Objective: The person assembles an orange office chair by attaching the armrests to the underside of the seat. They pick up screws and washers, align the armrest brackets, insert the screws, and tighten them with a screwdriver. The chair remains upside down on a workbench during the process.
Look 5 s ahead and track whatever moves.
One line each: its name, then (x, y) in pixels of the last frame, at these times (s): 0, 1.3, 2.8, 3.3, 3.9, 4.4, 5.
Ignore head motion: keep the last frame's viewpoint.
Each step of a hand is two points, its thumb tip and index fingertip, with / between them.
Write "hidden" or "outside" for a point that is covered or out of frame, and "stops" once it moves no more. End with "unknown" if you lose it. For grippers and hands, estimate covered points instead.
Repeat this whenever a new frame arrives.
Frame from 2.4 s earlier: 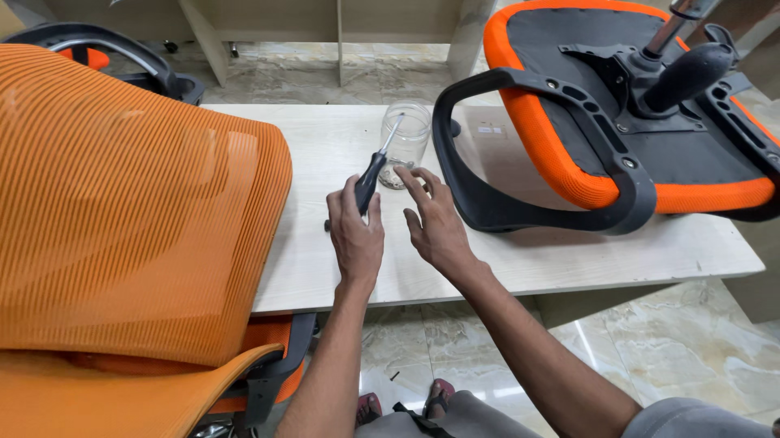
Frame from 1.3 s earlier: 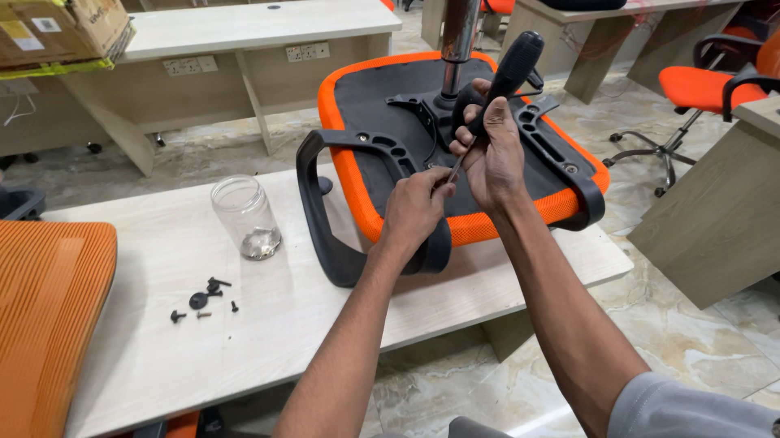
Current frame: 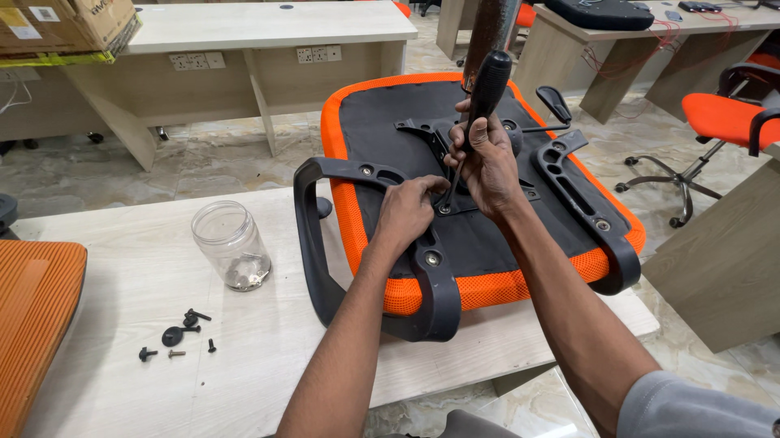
black-handled screwdriver: (478, 119) (471, 118) (460, 112) (468, 114) stops
left hand: (428, 189)/(448, 181) (454, 192)/(453, 190) (454, 191)/(456, 190) (451, 192)/(457, 189) (456, 197)/(458, 195) stops
right hand: (483, 116)/(459, 107) (474, 119)/(451, 115) (455, 122)/(445, 116) (461, 118)/(449, 119) (460, 93)/(460, 110) (440, 83)/(457, 101) (443, 76)/(463, 90)

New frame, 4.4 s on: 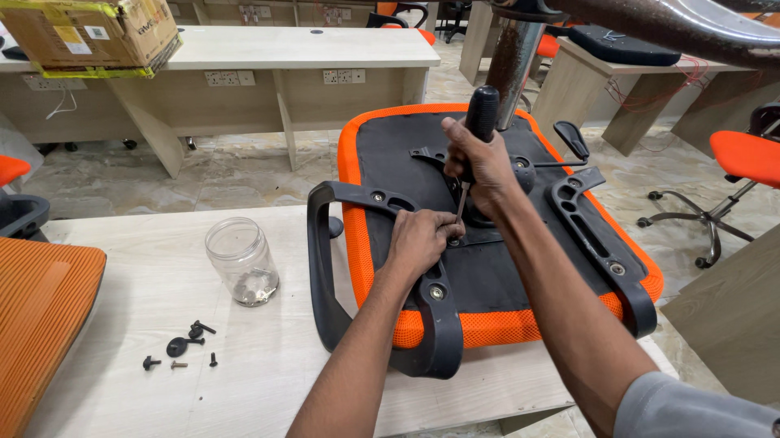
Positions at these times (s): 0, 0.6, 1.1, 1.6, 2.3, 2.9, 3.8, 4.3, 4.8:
black-handled screwdriver: (474, 148) (474, 150) (471, 150) (468, 151) (480, 152) (471, 165) (280, 252) (284, 356) (297, 337)
left hand: (455, 225)/(460, 222) (458, 223)/(461, 222) (461, 223)/(461, 224) (457, 223)/(458, 227) (462, 225)/(460, 227) (458, 224)/(458, 223) (277, 297)/(275, 294) (197, 413)/(177, 394) (170, 375)/(155, 352)
right hand: (442, 117)/(459, 134) (446, 110)/(465, 124) (448, 112)/(464, 126) (445, 113)/(465, 129) (461, 116)/(477, 131) (448, 130)/(462, 143) (261, 227)/(282, 221) (325, 330)/(323, 333) (335, 341)/(334, 344)

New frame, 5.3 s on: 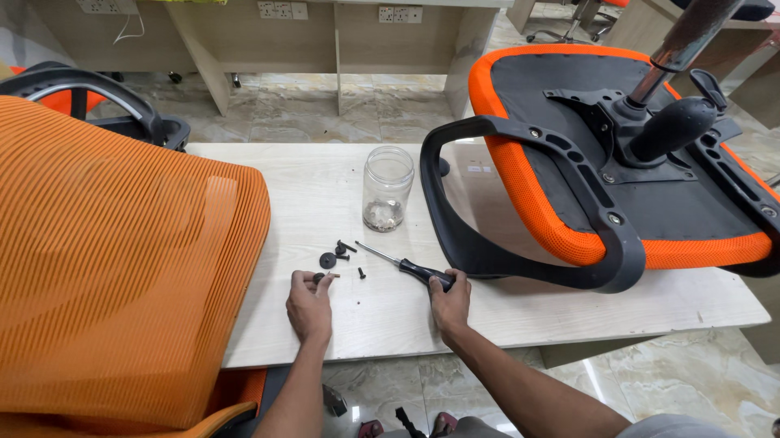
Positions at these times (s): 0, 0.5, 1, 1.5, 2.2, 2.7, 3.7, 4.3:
black-handled screwdriver: (408, 266) (425, 268) stops
black screw with washer: (319, 279) (427, 257) (607, 221) outside hidden hidden hidden hidden
left hand: (329, 278)/(316, 283) (437, 257)/(423, 261) (600, 232)/(594, 221) outside (712, 185)/(704, 176) (706, 184)/(698, 173) (721, 174)/(721, 169) (716, 168)/(714, 165)
right hand: (433, 277)/(447, 272) (451, 258)/(449, 244) (599, 225)/(598, 207) outside (719, 162)/(712, 151) (714, 162)/(712, 157) (733, 161)/(729, 144) (726, 169)/(720, 159)

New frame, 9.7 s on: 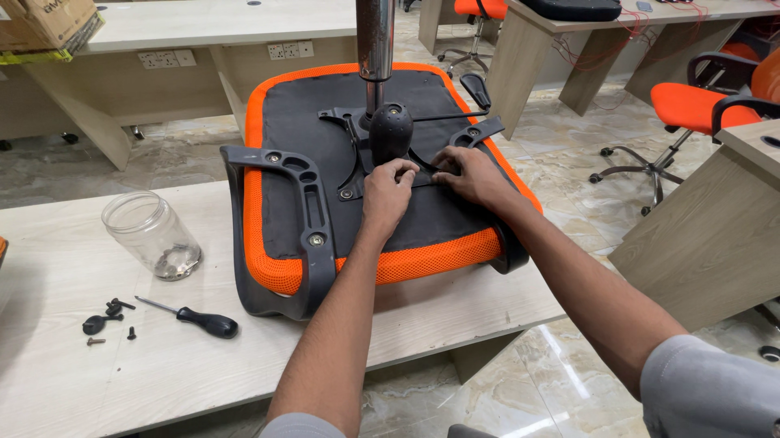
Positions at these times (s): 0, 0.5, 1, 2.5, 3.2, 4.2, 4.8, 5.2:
orange office chair seat with armrests and base: (378, 169) (378, 169) (378, 169) (378, 169) (378, 169) (365, 181) (359, 183) (355, 186)
left hand: (413, 170)/(417, 165) (412, 172)/(416, 167) (414, 173)/(417, 168) (414, 170)/(417, 166) (413, 171)/(417, 167) (478, 149)/(460, 127) (473, 150)/(456, 128) (469, 152)/(461, 128)
right hand: (428, 180)/(438, 170) (434, 180)/(451, 174) (430, 180)/(444, 166) (433, 177)/(448, 164) (432, 179)/(454, 174) (517, 177)/(493, 180) stops

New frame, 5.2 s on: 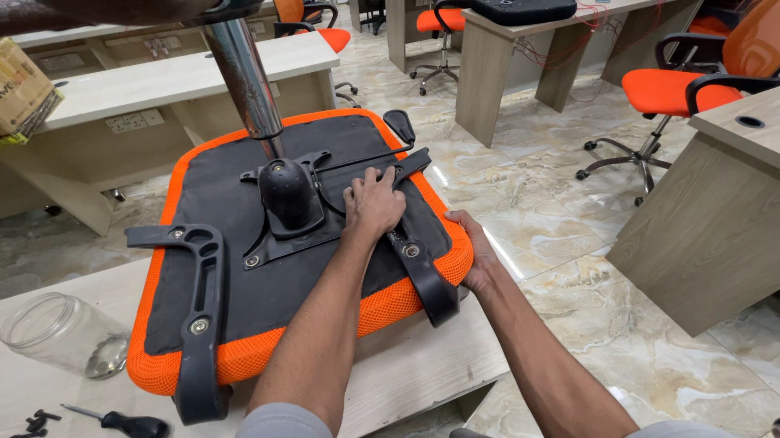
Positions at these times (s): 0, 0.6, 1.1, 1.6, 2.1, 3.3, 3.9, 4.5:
orange office chair seat with armrests and base: (292, 237) (290, 241) (311, 221) stops
left hand: (397, 194)/(389, 167) (400, 192)/(393, 170) (299, 226)/(305, 219) (298, 235)/(308, 231) (295, 232)/(307, 230) stops
right hand: (447, 213)/(422, 217) (444, 216)/(426, 222) (363, 221)/(357, 212) (344, 233)/(359, 223) (348, 237)/(365, 227) stops

